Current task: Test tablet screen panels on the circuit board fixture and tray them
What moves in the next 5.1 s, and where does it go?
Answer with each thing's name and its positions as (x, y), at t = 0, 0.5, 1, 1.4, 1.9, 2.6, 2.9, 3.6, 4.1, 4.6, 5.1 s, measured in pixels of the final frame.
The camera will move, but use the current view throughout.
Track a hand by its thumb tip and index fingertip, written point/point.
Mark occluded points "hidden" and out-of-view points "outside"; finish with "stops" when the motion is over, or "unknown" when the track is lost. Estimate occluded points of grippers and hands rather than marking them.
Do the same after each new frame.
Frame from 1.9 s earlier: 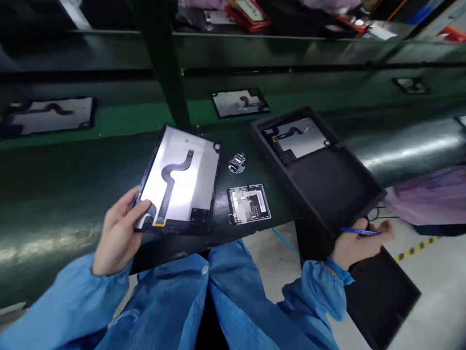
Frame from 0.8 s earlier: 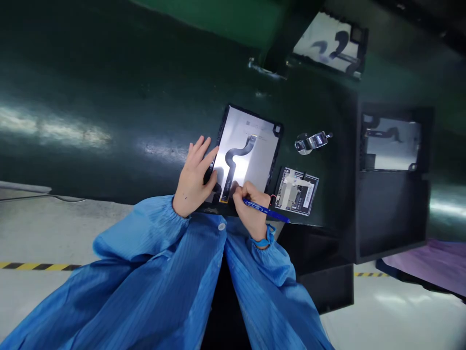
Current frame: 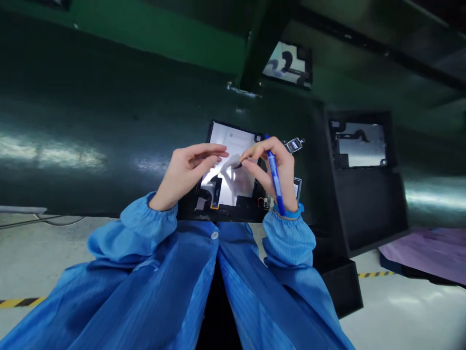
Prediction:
tablet screen panel with ribbon cable: (232, 170) (232, 170) (232, 170) (232, 170) (232, 170) (229, 176) (230, 175) (280, 183) (216, 161) (215, 163) (221, 165)
blue marker pen: (275, 178) (308, 207) (288, 205) (288, 206) (284, 203) (266, 204) (265, 208) (332, 207) (312, 214) (293, 213) (308, 215)
clear protective film: hidden hidden hidden hidden hidden hidden hidden (280, 183) (220, 162) (218, 164) (224, 166)
left hand: (221, 159)/(227, 151) (265, 200)/(265, 192) (253, 190)/(255, 189) (254, 188)/(256, 188) (255, 189)/(257, 188) (202, 177)/(191, 160) (208, 167)/(205, 164) (230, 161)/(237, 159) (188, 152)/(196, 153) (188, 154)/(194, 153) (193, 157)/(202, 155)
right hand: (242, 157)/(251, 160) (279, 188)/(282, 191) (283, 183)/(280, 176) (283, 183)/(280, 178) (275, 186)/(279, 177) (243, 210)/(256, 171) (242, 207)/(257, 171) (310, 183)/(320, 160) (304, 186)/(307, 180) (292, 191)/(285, 192) (310, 190)/(308, 192)

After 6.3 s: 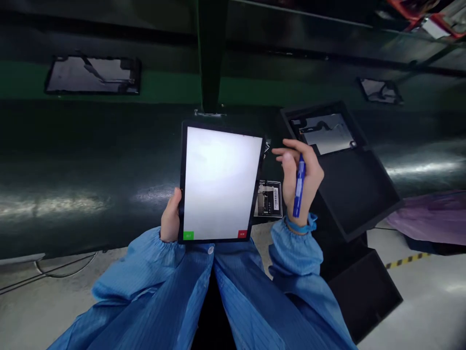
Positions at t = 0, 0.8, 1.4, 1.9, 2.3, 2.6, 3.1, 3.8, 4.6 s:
tablet screen panel with ribbon cable: (221, 183) (226, 189) (227, 196) (219, 199) (217, 196) (219, 197) (218, 190) (213, 181) (188, 174)
blue marker pen: (299, 187) (324, 243) (326, 179) (288, 162) (276, 157) (278, 156) (288, 156) (227, 194) (277, 202)
clear protective film: (221, 183) (234, 213) (210, 206) (182, 175) (184, 159) (181, 146) (184, 156) (216, 180) (187, 175)
left hand: (179, 183)/(194, 187) (178, 194)/(194, 202) (192, 190)/(201, 199) (187, 177)/(199, 176) (190, 176)/(201, 176) (192, 176)/(205, 171) (188, 178)/(206, 177) (182, 179)/(199, 176) (148, 182)/(160, 180)
right hand: (284, 154)/(283, 139) (288, 211)/(290, 218) (277, 151)/(274, 132) (274, 135)/(264, 108) (247, 144)/(247, 117) (264, 135)/(251, 116) (253, 145)/(252, 114) (206, 208)/(202, 179) (268, 190)/(264, 189)

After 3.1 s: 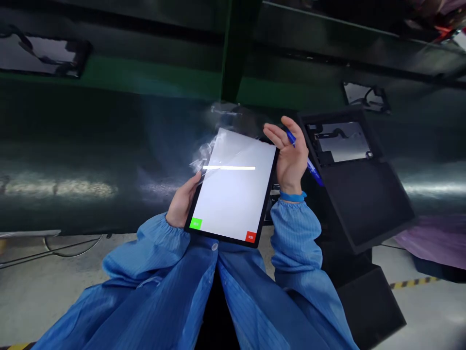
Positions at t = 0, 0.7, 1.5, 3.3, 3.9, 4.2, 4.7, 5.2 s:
tablet screen panel with ribbon cable: (233, 187) (228, 177) (202, 168) hidden (176, 59) stops
tablet screen panel with ribbon cable: (342, 142) (342, 142) (342, 142) (342, 142) (342, 142) (342, 142) (339, 149) (390, 125)
blue marker pen: (305, 159) (239, 191) (285, 205) (289, 171) (381, 242) (367, 240) (367, 243) (370, 244)
clear protective film: (200, 151) (228, 177) (199, 170) hidden hidden hidden hidden hidden
left hand: (201, 172)/(218, 174) (196, 172)/(211, 171) (162, 172)/(173, 172) unknown
right hand: (271, 145)/(271, 115) (216, 204)/(216, 175) (278, 192)/(273, 192) (280, 158)/(283, 143) (372, 224)/(410, 232) (366, 230)/(403, 240) (365, 235)/(399, 240) (366, 244)/(396, 239)

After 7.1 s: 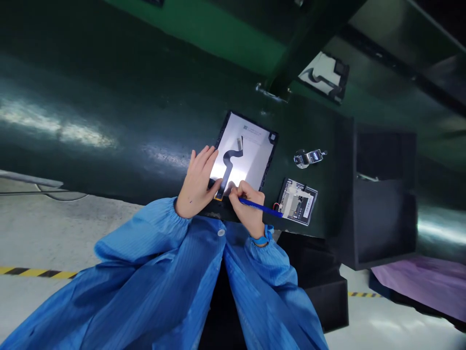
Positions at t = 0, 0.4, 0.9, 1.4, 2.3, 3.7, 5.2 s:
blue marker pen: (260, 207) (285, 175) (283, 177) (300, 201) (299, 214) (291, 207) (294, 207)
left hand: (220, 179)/(222, 152) (225, 185)/(226, 155) (237, 178)/(243, 169) (262, 195)/(258, 195) (270, 197)/(271, 198) (264, 200)/(263, 200) (266, 200)/(265, 201)
right hand: (232, 189)/(242, 201) (266, 152)/(263, 152) (260, 159)/(276, 163) (272, 190)/(287, 190) (294, 200)/(294, 194) (281, 199)/(290, 193) (283, 198)/(293, 189)

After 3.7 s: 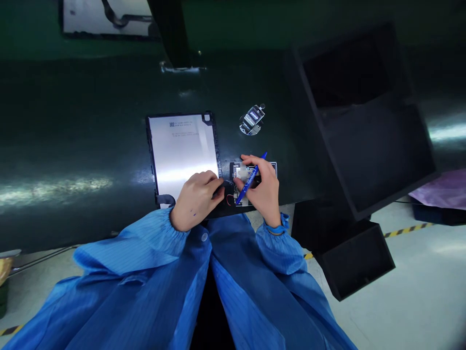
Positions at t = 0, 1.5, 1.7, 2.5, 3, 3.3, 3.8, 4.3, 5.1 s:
tablet screen panel with ribbon cable: (183, 160) (183, 160) (183, 160) (183, 160) (183, 160) (183, 160) (183, 160) (185, 164) (214, 152)
blue marker pen: (250, 181) (251, 180) (250, 180) (262, 187) (251, 183) (253, 182) (248, 180) (226, 186) (289, 157)
left hand: (220, 184)/(222, 185) (221, 184)/(224, 185) (221, 184)/(225, 183) (219, 184)/(224, 181) (220, 185)/(222, 185) (221, 184)/(224, 183) (223, 183)/(225, 183) (125, 198)/(138, 179) (146, 155)/(175, 153)
right hand: (238, 176)/(243, 166) (237, 175)/(243, 162) (240, 175)/(243, 163) (243, 175)/(248, 170) (238, 182)/(241, 174) (239, 181)/(242, 173) (235, 175)/(242, 170) (211, 207)/(209, 156) (246, 142)/(250, 98)

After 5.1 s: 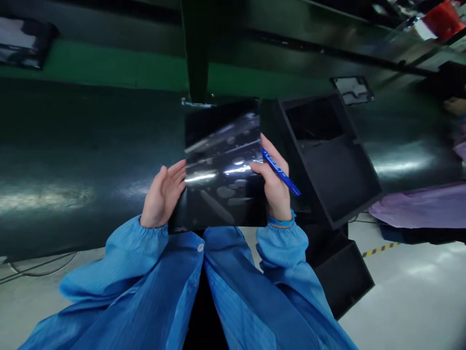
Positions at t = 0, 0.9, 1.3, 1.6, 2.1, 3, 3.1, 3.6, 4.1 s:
tablet screen panel with ribbon cable: (222, 167) (176, 170) (180, 172) (182, 173) (186, 175) (191, 178) (191, 178) (192, 179) (194, 181)
blue marker pen: (281, 173) (267, 199) (272, 198) (267, 199) (270, 197) (238, 198) (237, 197) (260, 157) (280, 214)
clear protective film: (222, 167) (176, 170) (180, 172) (182, 173) (186, 175) (193, 177) (193, 178) (198, 184) (201, 193)
left hand: (168, 166)/(190, 166) (133, 165)/(141, 164) (135, 166)/(149, 167) (138, 166)/(161, 164) (143, 169)/(166, 161) (150, 170)/(172, 172) (150, 170)/(173, 174) unknown
right hand: (251, 161)/(254, 132) (258, 185)/(259, 192) (262, 183)/(263, 190) (258, 184)/(259, 192) (263, 183)/(265, 191) (211, 194)/(241, 155) (215, 192)/(242, 156) (241, 135)/(244, 140) (248, 200)/(245, 200)

